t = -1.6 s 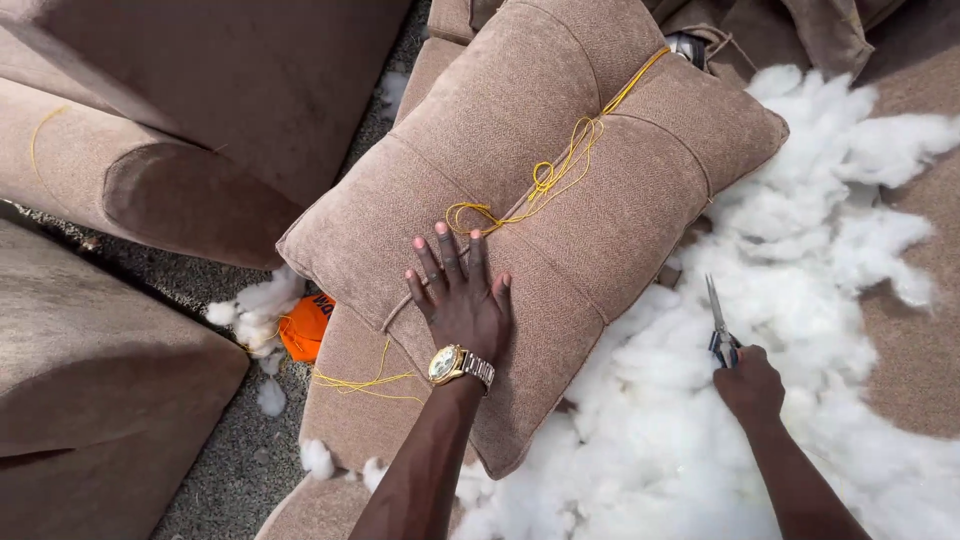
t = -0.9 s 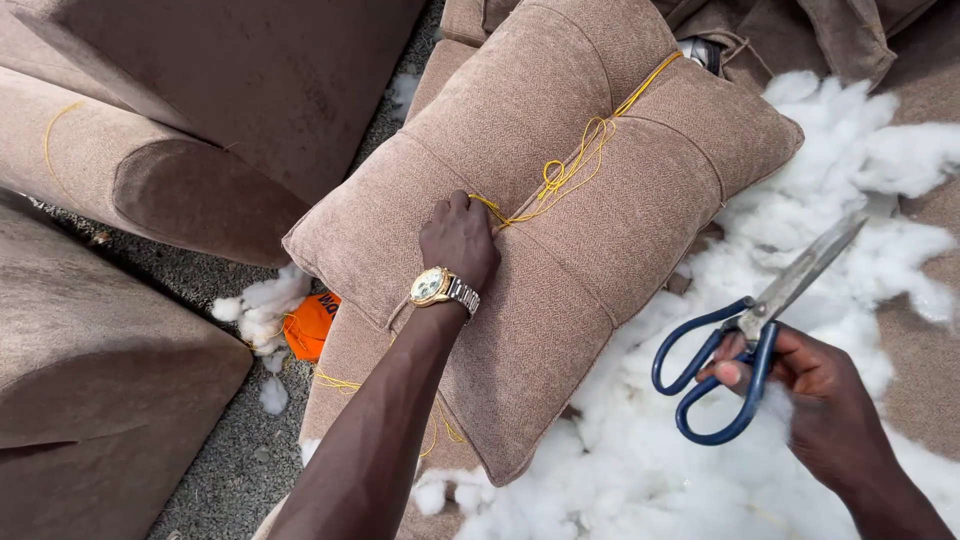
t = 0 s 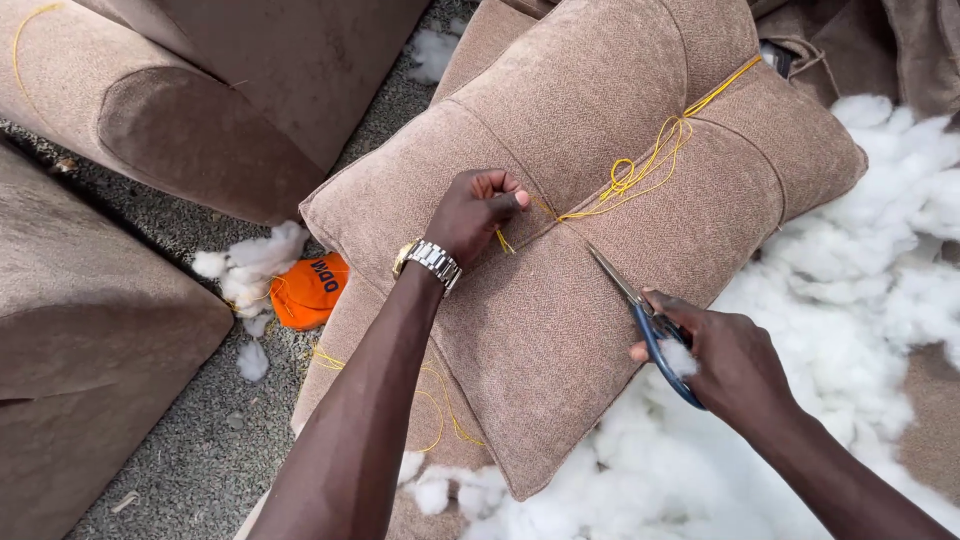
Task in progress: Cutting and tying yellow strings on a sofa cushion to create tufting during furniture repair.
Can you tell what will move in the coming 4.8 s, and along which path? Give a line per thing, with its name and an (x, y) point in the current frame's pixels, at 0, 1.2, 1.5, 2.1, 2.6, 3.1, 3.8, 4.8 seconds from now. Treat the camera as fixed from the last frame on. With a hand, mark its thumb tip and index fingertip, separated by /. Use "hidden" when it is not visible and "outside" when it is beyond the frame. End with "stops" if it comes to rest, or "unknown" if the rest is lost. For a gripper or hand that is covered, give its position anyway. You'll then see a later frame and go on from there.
blue-handled scissors: (642, 312) (611, 257) (615, 260) (629, 304) (618, 298) (616, 288) (606, 265) (694, 342)
looped yellow string: (641, 162) (630, 169) (629, 169) (637, 168) (644, 156) (643, 156) (641, 155) (665, 135)
left hand: (532, 197)/(522, 208) (519, 213)/(526, 211) (517, 214)/(526, 211) (536, 211)/(543, 203) (570, 197)/(572, 195) (589, 190)/(575, 191) (594, 186)/(579, 186) (622, 173)/(620, 153)
right hand: (643, 356)/(640, 301) (653, 286)/(619, 240) (659, 288)/(625, 244) (617, 341)/(619, 291) (607, 319)/(625, 295) (620, 320)/(631, 277) (620, 303)/(635, 284) (673, 372)/(693, 352)

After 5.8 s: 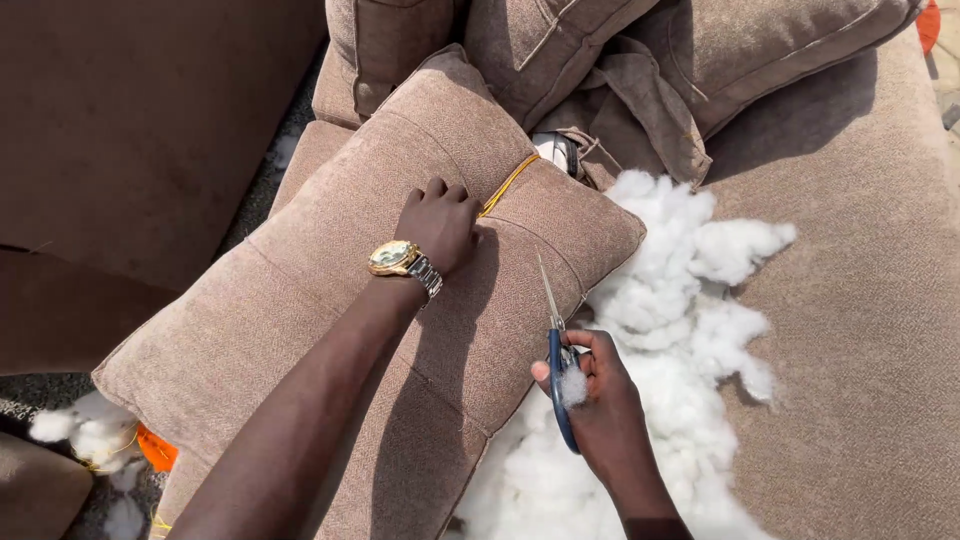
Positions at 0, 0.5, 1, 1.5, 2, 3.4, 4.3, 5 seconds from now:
blue-handled scissors: (558, 333) (545, 285) (532, 250) (520, 222) (514, 217) (534, 234) (524, 213) (517, 212)
looped yellow string: (504, 186) (511, 163) (503, 168) (500, 168) (497, 167) (494, 160) (498, 153) (499, 152)
left hand: (479, 231)/(472, 214) (483, 203)/(482, 194) (489, 173)/(487, 176) (487, 176)/(484, 178) (485, 173)/(484, 176) (481, 192)/(478, 178) (492, 180)/(488, 177) (492, 181)/(486, 179)
right hand: (534, 369)/(556, 344) (522, 306)/(543, 293) (531, 279)/(541, 256) (529, 234)/(521, 220) (538, 231)/(518, 217) (536, 260)/(542, 246) (548, 231)/(533, 216) (542, 227)/(526, 217)

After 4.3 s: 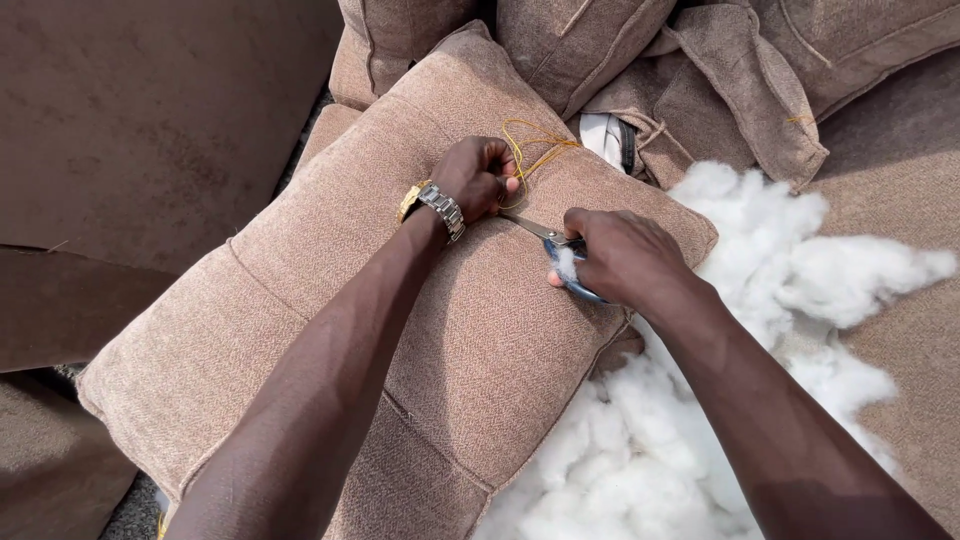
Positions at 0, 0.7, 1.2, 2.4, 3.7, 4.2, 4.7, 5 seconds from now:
brown tufted sofa cushion: (413, 297) (413, 297) (413, 297) (413, 297) (447, 318) (421, 316) stops
blue-handled scissors: (555, 240) (549, 238) (544, 248) (574, 342) (601, 406) stops
looped yellow string: (533, 153) (535, 151) (533, 147) (545, 208) stops
left hand: (524, 187)/(519, 183) (525, 187)/(517, 184) (520, 176)/(508, 170) (511, 391)/(515, 334) outside/(345, 532) outside/(339, 531) outside (271, 427)/(215, 352)
right hand: (584, 268)/(566, 245) (578, 261)/(557, 244) (586, 277)/(575, 247) (549, 484)/(569, 432) (453, 528)/(449, 467) (314, 469)/(351, 403) (332, 430)/(357, 375) (403, 326)/(433, 250)

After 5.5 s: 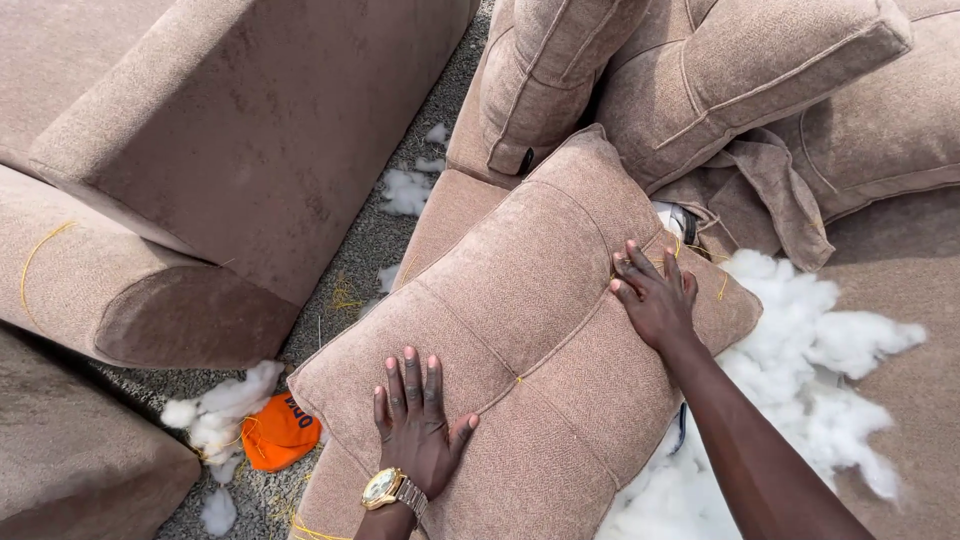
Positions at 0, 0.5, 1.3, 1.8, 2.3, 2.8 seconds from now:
brown tufted sofa cushion: (528, 348) (525, 357) (561, 460) (558, 426) (558, 441) (572, 450)
left hand: (476, 416)/(434, 358) (434, 411)/(402, 353) (319, 497)/(312, 483) (321, 498)/(309, 473) (325, 483)/(303, 462) (431, 435)/(390, 382)
right hand: (612, 282)/(614, 259) (713, 304)/(743, 307) (616, 494)/(665, 422) (549, 428)/(607, 372) (597, 460)/(617, 378) outside/(498, 472)

